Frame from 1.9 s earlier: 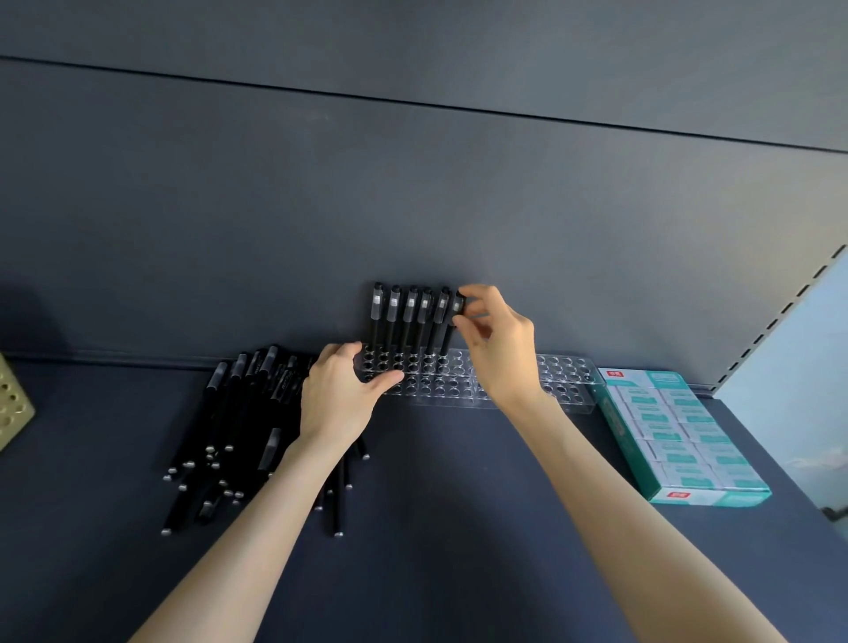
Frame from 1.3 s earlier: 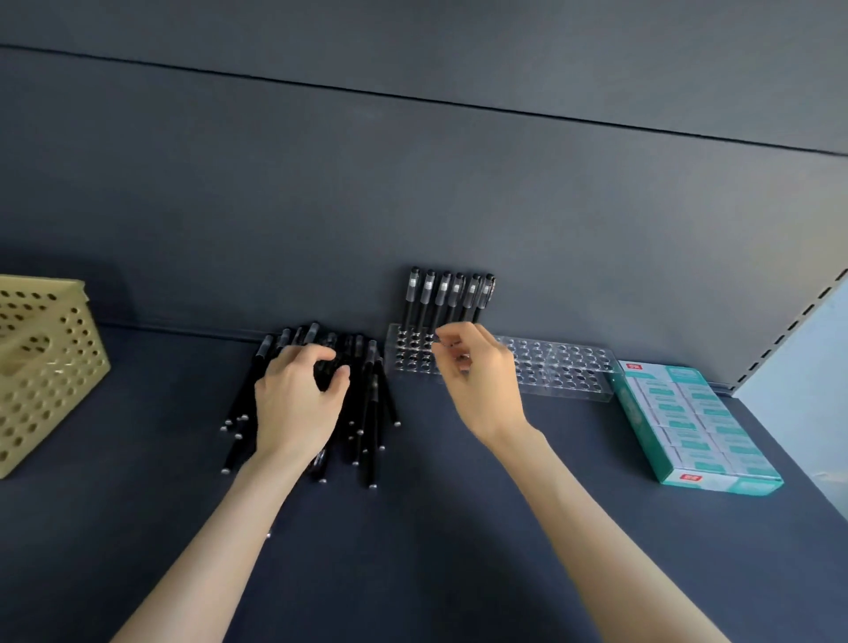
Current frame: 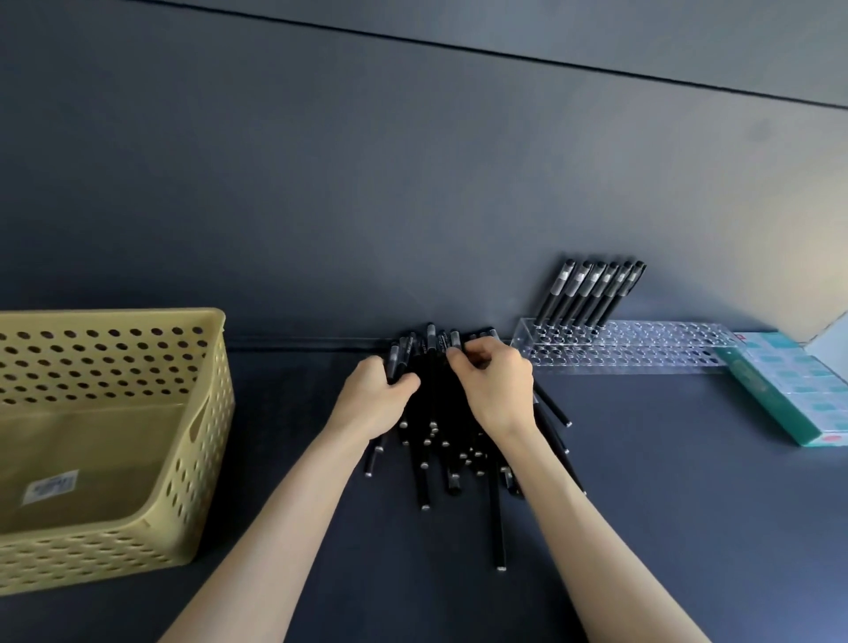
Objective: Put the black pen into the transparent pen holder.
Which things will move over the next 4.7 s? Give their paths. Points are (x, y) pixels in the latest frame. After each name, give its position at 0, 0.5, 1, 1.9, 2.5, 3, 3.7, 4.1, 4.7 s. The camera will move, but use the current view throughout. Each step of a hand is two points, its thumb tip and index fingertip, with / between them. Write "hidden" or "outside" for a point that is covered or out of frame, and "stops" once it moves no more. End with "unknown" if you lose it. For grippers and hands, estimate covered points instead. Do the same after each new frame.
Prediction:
black pen: (456, 365) (485, 367) (715, 370) (674, 279) (636, 297) (663, 295) stops
black pen: (404, 371) (436, 343) (677, 354) (637, 336) (635, 341) (669, 347) (716, 285) (670, 292) (659, 293)
black pen: hidden (426, 360) (659, 372) (626, 350) (624, 354) (649, 372) (630, 386) (649, 373) (656, 365)
black pen: (387, 398) (417, 397) (649, 424) (630, 375) (631, 382) (648, 400) (630, 394) (649, 386) (655, 381)
left hand: (409, 373)/(396, 386) (443, 352)/(449, 357) (701, 371)/(680, 391) (648, 349)/(647, 351) (646, 343)/(652, 351) (680, 366)/(675, 372) (641, 361)/(651, 360) (670, 353)/(666, 348) (681, 354)/(671, 344)
right hand: (453, 343)/(458, 349) (482, 318)/(484, 326) (725, 324)/(748, 297) (693, 256)/(703, 230) (647, 284)/(652, 267) (681, 331)/(684, 313) (736, 268)/(761, 244) (685, 274)/(696, 251) (667, 281)/(672, 261)

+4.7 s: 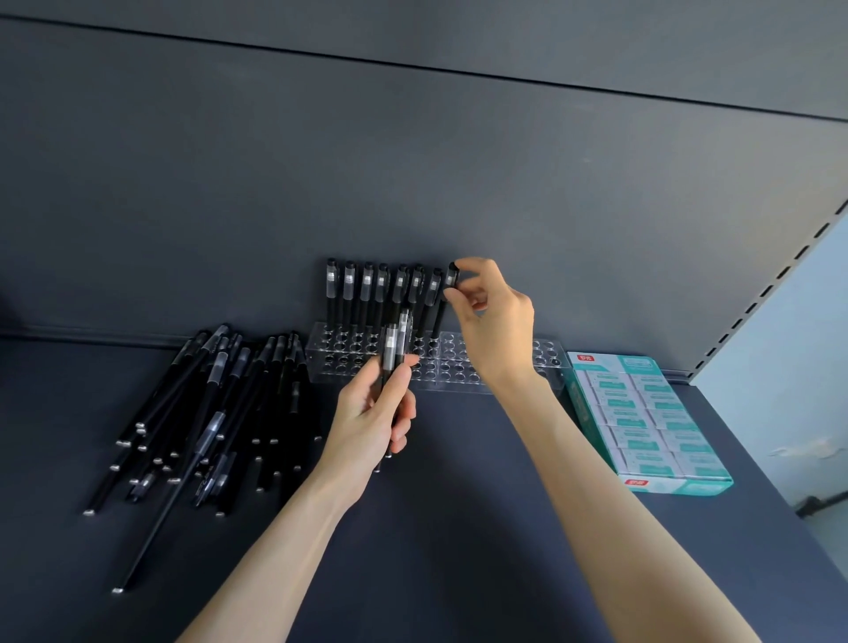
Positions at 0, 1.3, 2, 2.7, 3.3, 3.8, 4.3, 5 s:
black pen: (399, 378) (476, 289) (461, 306) stops
black pen: (384, 395) (394, 369) (409, 363) (472, 341) (486, 293) (479, 303) stops
left hand: (411, 366)/(422, 355) (402, 365)/(421, 357) (410, 371)/(427, 369) (414, 384)/(420, 364) (420, 383)/(417, 351) (420, 382)/(417, 350) (422, 372)/(421, 341) (221, 397)/(218, 385)
right hand: (450, 287)/(455, 265) (490, 269)/(502, 239) (474, 304)/(480, 279) (493, 315)/(510, 290) (500, 275)/(508, 249) (489, 290)/(492, 267) (488, 302)/(487, 277) (311, 368)/(306, 363)

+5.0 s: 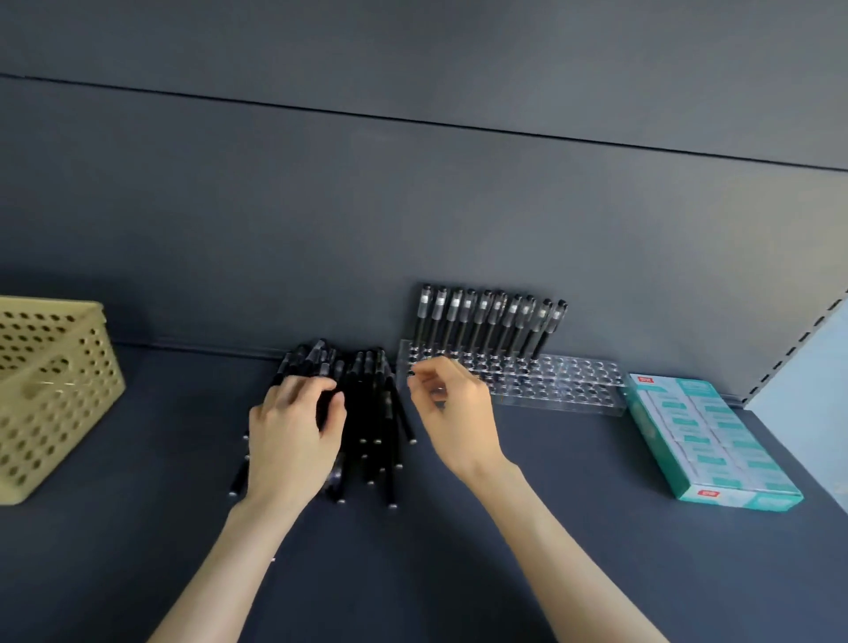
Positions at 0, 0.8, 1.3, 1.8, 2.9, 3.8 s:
black pen: hidden (367, 379) (365, 377) (369, 369) (613, 337) (565, 330)
black pen: hidden hidden (287, 377) (275, 359) (532, 386) (532, 386)
black pen: hidden hidden (278, 382) (262, 362) (528, 394) (526, 391)
black pen: hidden hidden (272, 381) (255, 355) (518, 403) (519, 391)
left hand: (336, 400)/(332, 390) (292, 379)/(273, 365) (280, 376)/(271, 365) (273, 345)/(270, 366) (545, 389)/(550, 407) (544, 387)/(555, 402)
right hand: (415, 377)/(409, 373) (354, 374)/(376, 363) (357, 370)/(364, 373) (366, 353)/(360, 358) (628, 315)/(652, 290) (577, 327)/(579, 300)

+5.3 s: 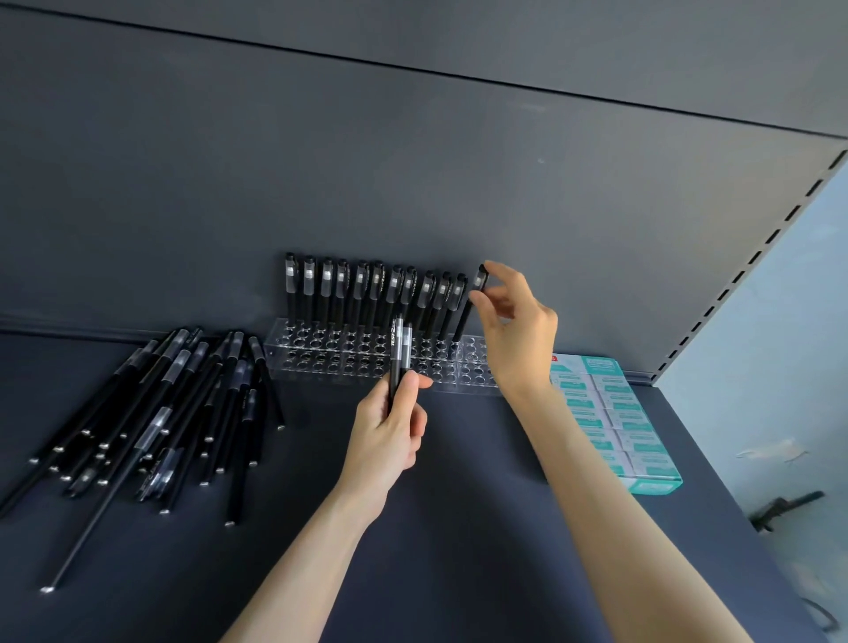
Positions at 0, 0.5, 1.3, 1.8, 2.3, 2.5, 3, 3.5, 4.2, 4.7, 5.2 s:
black pen: (403, 378) (420, 378) (496, 321) (490, 304) (482, 311) stops
black pen: (394, 378) (411, 378) (400, 378) (406, 374) (412, 375) (424, 376) (478, 361) (509, 301) (499, 313) stops
left hand: (412, 370)/(431, 385) (432, 378)/(451, 391) (414, 373)/(428, 388) (414, 374)/(433, 386) (419, 374)/(435, 388) (426, 381)/(442, 393) (434, 397)/(440, 382) (433, 390)/(432, 357) (433, 390)/(432, 357) (344, 393)/(339, 379) (121, 405)/(104, 379)
right hand: (477, 289)/(484, 264) (471, 318)/(478, 302) (514, 304)/(543, 277) (500, 291)/(506, 258) (494, 304)/(493, 273) (489, 318)/(497, 294) (499, 332)/(514, 305) (527, 280)/(535, 254) (511, 302)/(511, 280) (441, 339)/(435, 326) (197, 387)/(207, 369)

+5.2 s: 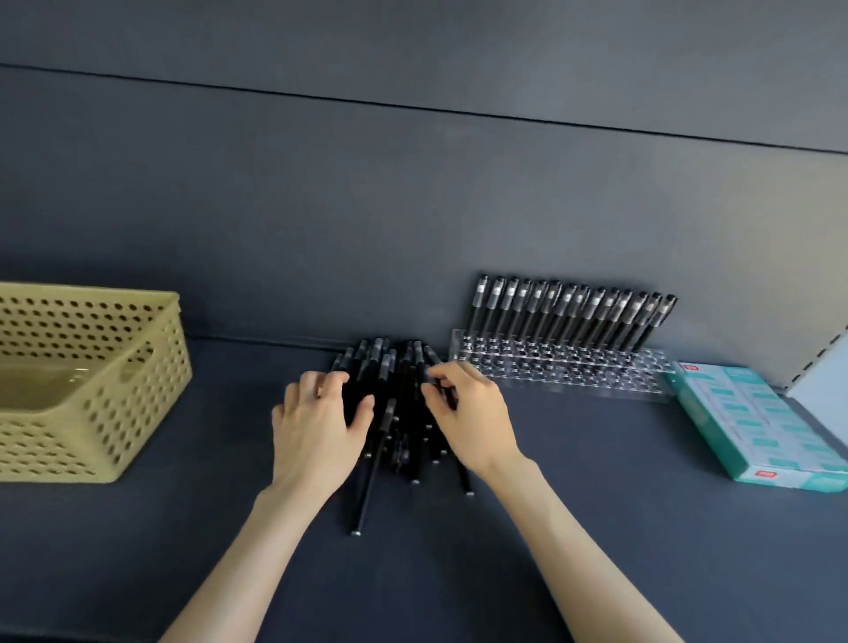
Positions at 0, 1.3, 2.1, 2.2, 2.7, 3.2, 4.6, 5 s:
black pen: hidden (405, 391) (438, 365) (463, 369) (685, 395) (738, 322) (700, 322) (700, 322)
black pen: hidden (327, 396) (361, 384) (394, 382) (612, 405) (633, 368) (669, 372) (721, 340)
black pen: hidden hidden (350, 405) (380, 407) (596, 449) (619, 411) (649, 393) (635, 392)
black pen: hidden (317, 389) (346, 361) (380, 354) (595, 398) (615, 365) (635, 377) (627, 377)
left hand: (365, 395)/(341, 375) (330, 360)/(319, 394) (374, 351)/(384, 360) (404, 347)/(417, 353) (632, 397)/(624, 416) (653, 367)/(636, 385) (670, 395)/(678, 406) (655, 382)/(657, 399)
right hand: (426, 381)/(426, 368) (394, 375)/(415, 366) (437, 354)/(433, 352) (462, 356)/(462, 348) (664, 381)/(703, 325) (742, 305)/(773, 275) (674, 361)/(676, 345) (743, 313)/(757, 285)

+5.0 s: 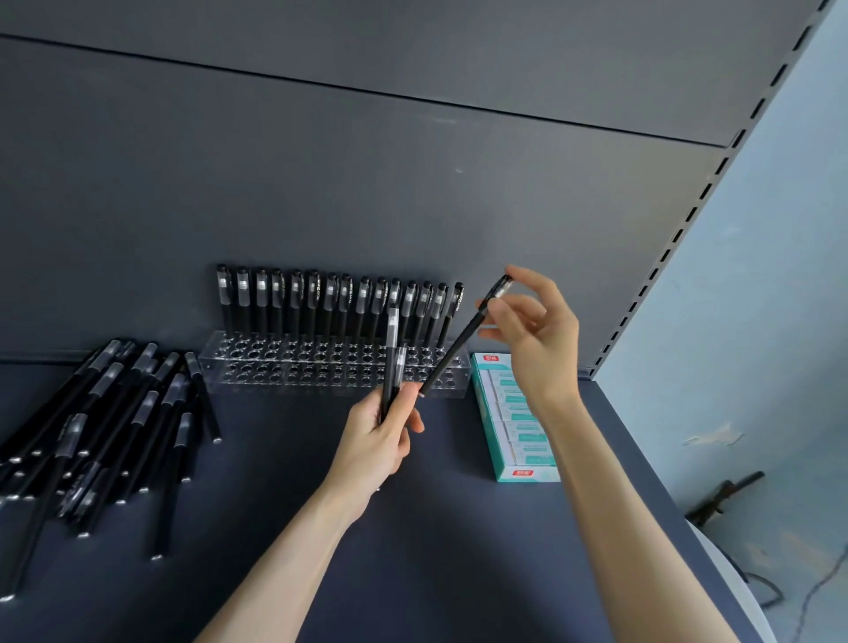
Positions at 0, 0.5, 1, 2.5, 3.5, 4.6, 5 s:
black pen: (466, 334) (483, 316) (475, 306) (457, 317) stops
black pen: (395, 395) (392, 392) (395, 390) (234, 340) (220, 311) stops
black pen: (388, 378) (384, 376) (386, 374) (153, 394) (89, 359) (229, 285) (230, 295)
left hand: (413, 383)/(422, 400) (411, 384)/(418, 401) (404, 377)/(421, 393) (171, 380)/(183, 402) (84, 376)/(115, 386) (200, 352)/(193, 321) (216, 353)/(210, 336)
right hand: (494, 302)/(503, 271) (501, 293)/(524, 259) (484, 291)/(492, 263) (230, 310)/(247, 276) (213, 289)/(217, 261) (245, 253)/(234, 226) (236, 271)/(240, 246)

